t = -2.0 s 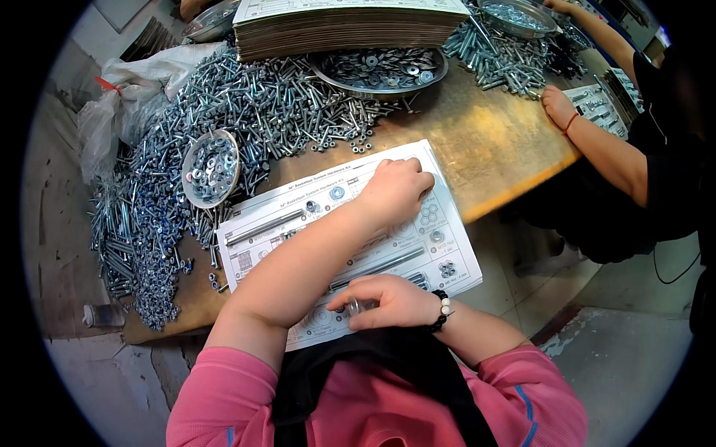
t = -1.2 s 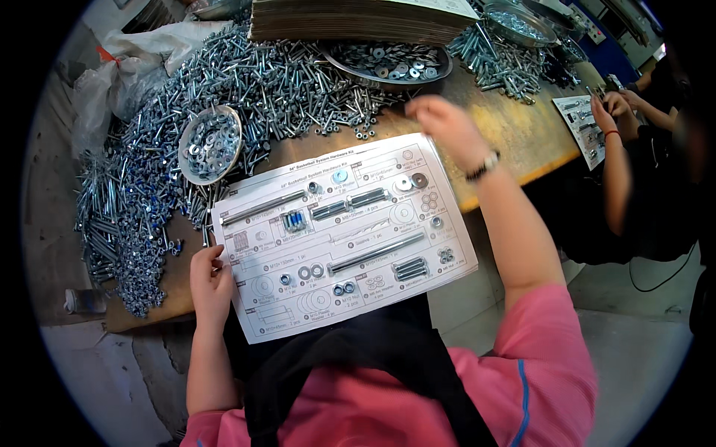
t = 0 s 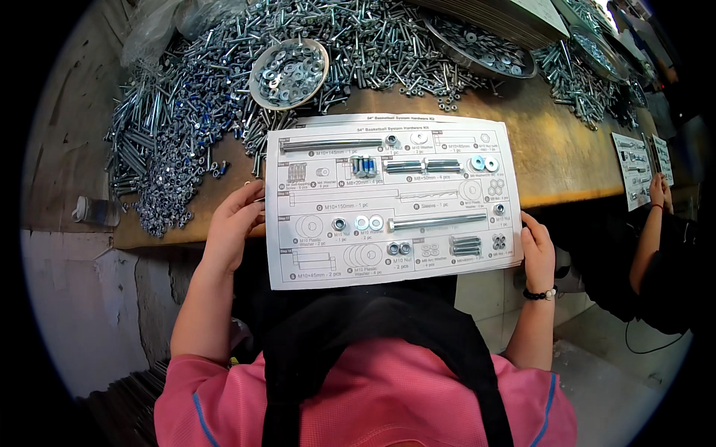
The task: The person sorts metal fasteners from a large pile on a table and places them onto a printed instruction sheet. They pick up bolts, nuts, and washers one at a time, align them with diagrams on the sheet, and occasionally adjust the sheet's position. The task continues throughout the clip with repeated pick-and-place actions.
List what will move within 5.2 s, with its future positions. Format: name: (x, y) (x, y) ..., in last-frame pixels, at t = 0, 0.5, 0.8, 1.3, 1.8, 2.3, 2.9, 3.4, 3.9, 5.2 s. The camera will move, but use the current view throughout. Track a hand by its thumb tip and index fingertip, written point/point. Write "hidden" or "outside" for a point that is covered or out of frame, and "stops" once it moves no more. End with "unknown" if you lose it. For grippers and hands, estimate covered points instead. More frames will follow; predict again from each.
printed kit sheet filled with hardware: (395, 203) (470, 203) (514, 199) (551, 197) (565, 188) (575, 173) stops
printed kit diagram sheet: hidden (405, 215) (405, 215) (405, 215) (418, 190) (405, 197) (397, 202) stops
left hand: (260, 205)/(264, 184) (350, 193)/(354, 171) (431, 195)/(432, 168) (497, 221)/(505, 184) (397, 208)/(411, 169) (370, 197)/(373, 156) stops
right hand: (524, 230)/(521, 215) (577, 232)/(571, 221) (588, 244)/(584, 229) (575, 236)/(566, 219) (589, 232)/(582, 218) (509, 122)/(506, 107) (417, 112)/(422, 93) (439, 89)/(451, 71) (431, 87)/(437, 78) (430, 71)/(441, 70)

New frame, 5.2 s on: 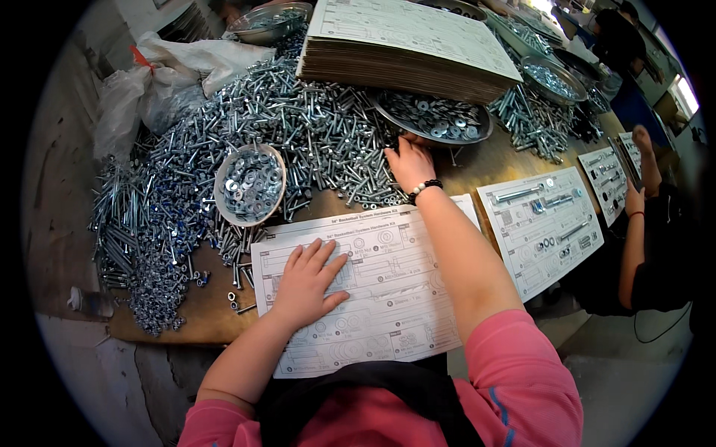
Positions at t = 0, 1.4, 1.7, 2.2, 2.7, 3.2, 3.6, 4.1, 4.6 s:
pair of thin silver bolts: hidden hidden hidden (382, 175) (404, 143) (440, 181) (455, 233) (470, 300) (445, 324)
pair of thin silver bolts: hidden hidden hidden hidden (369, 139) (344, 141) (335, 133) (439, 321) (438, 327)
right hand: (388, 150)/(399, 144) (388, 156)/(392, 141) (387, 171)/(385, 154) (389, 190)/(386, 176) (405, 151)/(409, 150) (444, 192)/(437, 189) (455, 239)/(454, 228) (472, 305)/(474, 292) (450, 334)/(449, 321)

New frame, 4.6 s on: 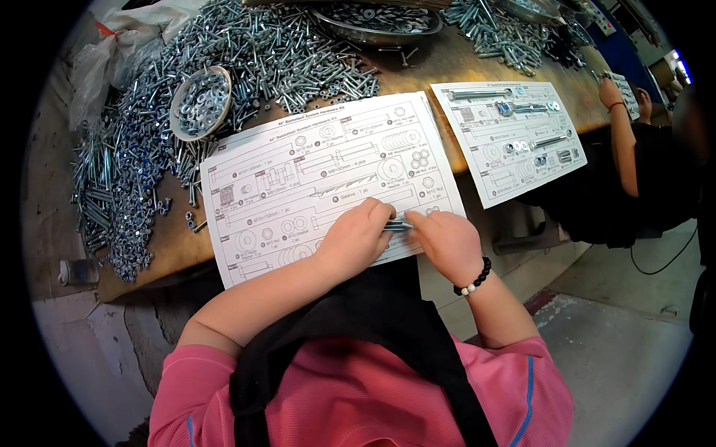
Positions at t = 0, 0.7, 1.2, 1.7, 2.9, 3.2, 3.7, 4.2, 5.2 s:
pair of small hex nuts: hidden hidden hidden hidden (350, 100) (349, 98) (344, 100) (328, 106) (328, 101)
pair of small hex nuts: hidden hidden hidden hidden (332, 98) (332, 98) (310, 93) (315, 106) (295, 100)
left hand: (389, 238)/(388, 219) (395, 242)/(398, 217) (339, 283)/(348, 228) (332, 282)/(349, 239) (332, 108)/(332, 104) (331, 104)/(331, 104) (311, 98)/(311, 96) (320, 118)/(313, 113) (297, 109)/(298, 100)
right hand: (411, 239)/(407, 222) (450, 214)/(441, 187) (447, 211)/(457, 182) (447, 220)/(456, 190) (356, 107)/(352, 97) (357, 102)/(354, 96) (354, 102)/(351, 99) (336, 106)/(336, 105) (336, 104)/(332, 97)

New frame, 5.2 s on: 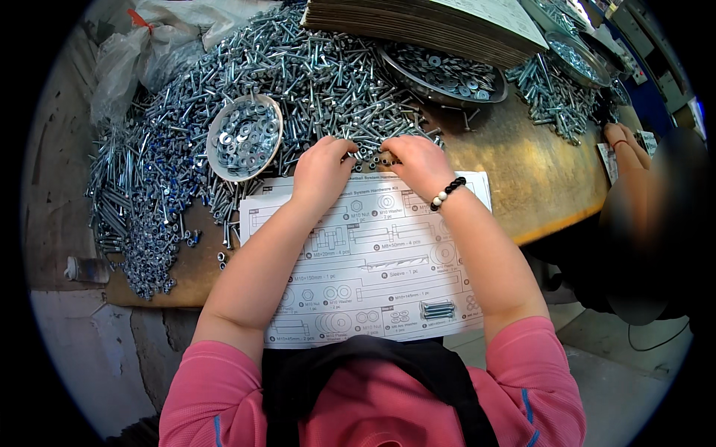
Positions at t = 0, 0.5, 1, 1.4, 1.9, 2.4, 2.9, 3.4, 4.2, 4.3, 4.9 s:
pair of small hex nuts: (385, 158) (379, 160) (471, 268) (477, 303) stops
pair of small hex nuts: (352, 155) (367, 160) (378, 151) (449, 247) (472, 298) stops
left hand: (351, 161)/(352, 150) (365, 168)/(365, 155) (369, 159)/(369, 159) (442, 246)/(445, 237) (460, 287)/(469, 287) (371, 225)/(379, 214) (292, 207)/(297, 196) (422, 289)/(430, 278) (459, 295)/(463, 289) (458, 293)/(463, 286) (279, 219)/(276, 204)
right hand: (392, 161)/(389, 152) (391, 162)/(391, 161) (475, 269)/(473, 262) (479, 307)/(482, 299) (479, 304)/(484, 300) (496, 270)/(501, 264) (513, 242)/(514, 236) (519, 259)/(520, 253) (524, 270)/(524, 264) (523, 269)/(524, 263) (456, 237)/(453, 229)

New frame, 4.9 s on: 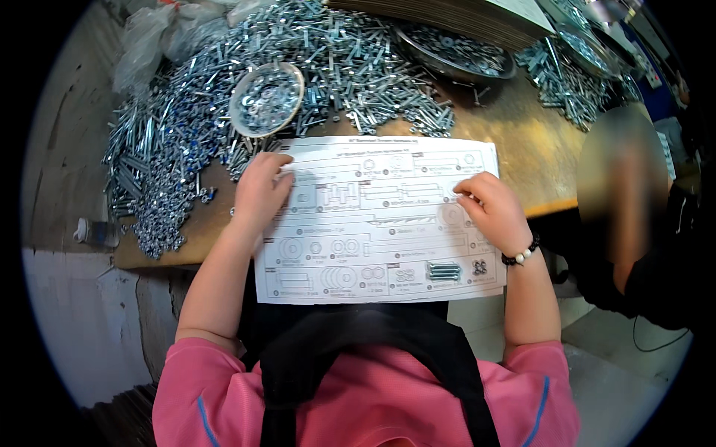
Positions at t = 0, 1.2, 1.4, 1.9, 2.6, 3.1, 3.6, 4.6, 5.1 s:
short blue-tipped bolts: hidden (199, 143) (203, 138) (191, 168) (197, 197) (341, 196) (336, 195) stops
short blue-tipped bolts: hidden hidden (208, 136) (215, 155) (237, 164) (353, 192) (353, 192) (346, 194) (346, 194)
left hand: (293, 177)/(292, 162) (207, 151)/(200, 137) (220, 158)/(212, 137) (195, 176)/(194, 170) (202, 197)/(203, 188) (335, 206)/(338, 197) (344, 206)/(344, 182) (326, 198)/(313, 170) (236, 130)/(229, 122)
right hand: (463, 200)/(460, 192) (241, 151)/(244, 145) (218, 142)/(217, 138) (226, 159)/(226, 158) (246, 171)/(242, 163) (362, 195)/(356, 183) (361, 203)/(368, 194) (351, 173)/(353, 167) (235, 117)/(237, 114)

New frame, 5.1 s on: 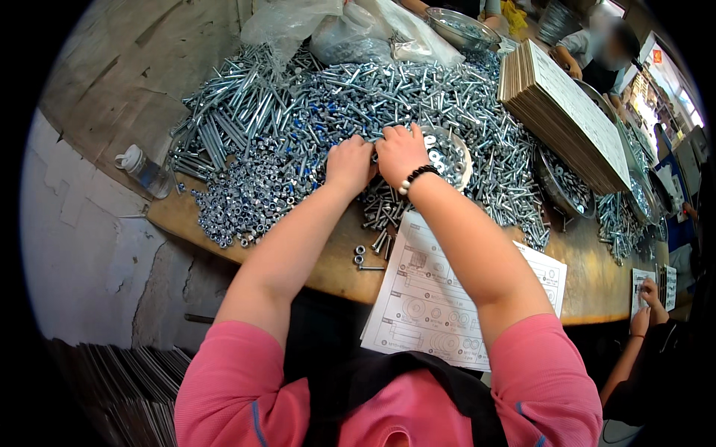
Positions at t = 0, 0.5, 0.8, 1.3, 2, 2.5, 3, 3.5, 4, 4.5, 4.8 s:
pair of thick silver bolts: (370, 155) (340, 162) (349, 160) (354, 148) (476, 213) (495, 279) stops
pair of thick silver bolts: hidden (361, 128) (368, 136) (437, 162) (516, 286) (514, 287) (511, 286) (520, 288) stops
left hand: (371, 166)/(367, 154) (336, 163)/(330, 164) (349, 163)/(348, 156) (347, 163)/(348, 163) (475, 212)/(476, 204) (485, 277)/(490, 270) (486, 267)/(488, 261) (482, 284)/(487, 272) (481, 285)/(486, 274) (481, 283)/(487, 275) (481, 261)/(486, 251)
right hand: (383, 156)/(383, 152) (372, 137)/(365, 135) (373, 143)/(373, 144) (440, 167)/(435, 162) (526, 286)/(529, 279) (516, 290)/(519, 287) (512, 294)/(517, 286) (516, 292)/(516, 284) (514, 294)/(517, 283) (514, 295)/(514, 281) (518, 272)/(519, 259)

